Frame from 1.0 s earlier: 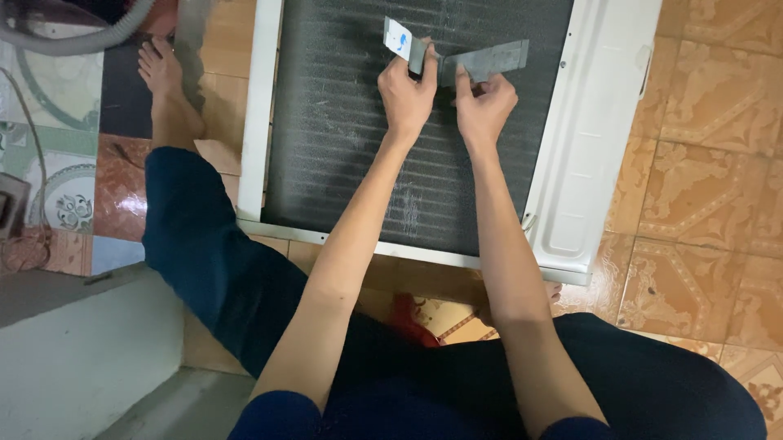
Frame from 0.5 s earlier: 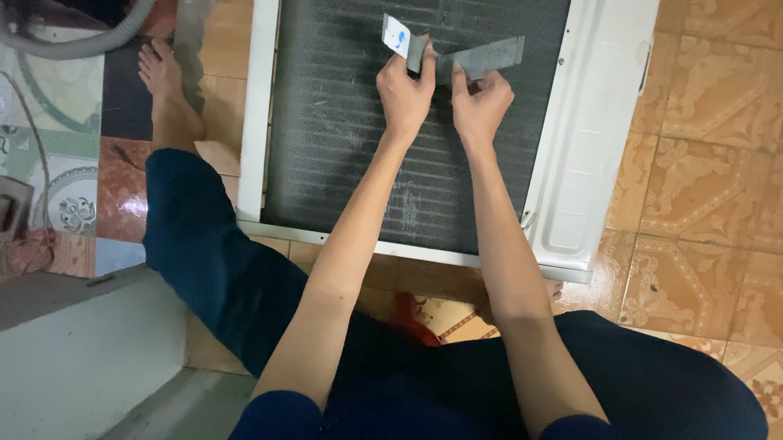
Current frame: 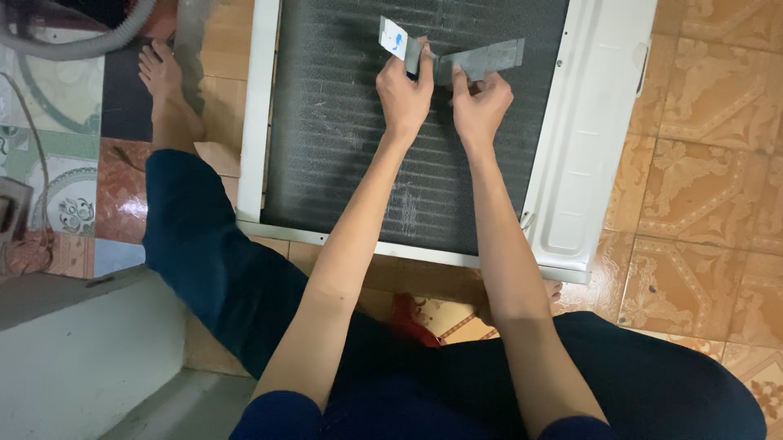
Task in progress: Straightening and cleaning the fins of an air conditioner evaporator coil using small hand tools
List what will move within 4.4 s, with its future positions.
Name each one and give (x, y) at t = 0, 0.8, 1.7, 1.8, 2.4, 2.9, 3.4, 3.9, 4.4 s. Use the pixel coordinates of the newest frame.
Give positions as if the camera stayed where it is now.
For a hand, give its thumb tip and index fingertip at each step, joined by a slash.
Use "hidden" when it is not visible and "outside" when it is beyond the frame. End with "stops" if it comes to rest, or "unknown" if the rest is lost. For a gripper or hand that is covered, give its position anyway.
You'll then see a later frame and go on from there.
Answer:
metal strip with white and blue label: (400, 44) (399, 45) (399, 43) (399, 43) (396, 46) (246, 83) (233, 72) (238, 78) (256, 86)
plain gray metal strip: (483, 59) (483, 59) (481, 58) (480, 58) (490, 61) (394, 103) (372, 199) (374, 143) (418, 59)
left hand: (427, 53)/(424, 41) (425, 53)/(421, 37) (425, 52)/(422, 38) (425, 52)/(422, 38) (420, 54)/(419, 36) (269, 82)/(241, 29) (242, 55)/(218, 17) (249, 62)/(224, 16) (278, 82)/(256, 33)
right hand: (459, 68)/(464, 83) (458, 64)/(469, 93) (456, 67)/(463, 85) (456, 66)/(463, 87) (463, 66)/(468, 77) (399, 99)/(384, 62) (365, 189)/(336, 166) (391, 146)/(365, 121) (399, 66)/(404, 63)

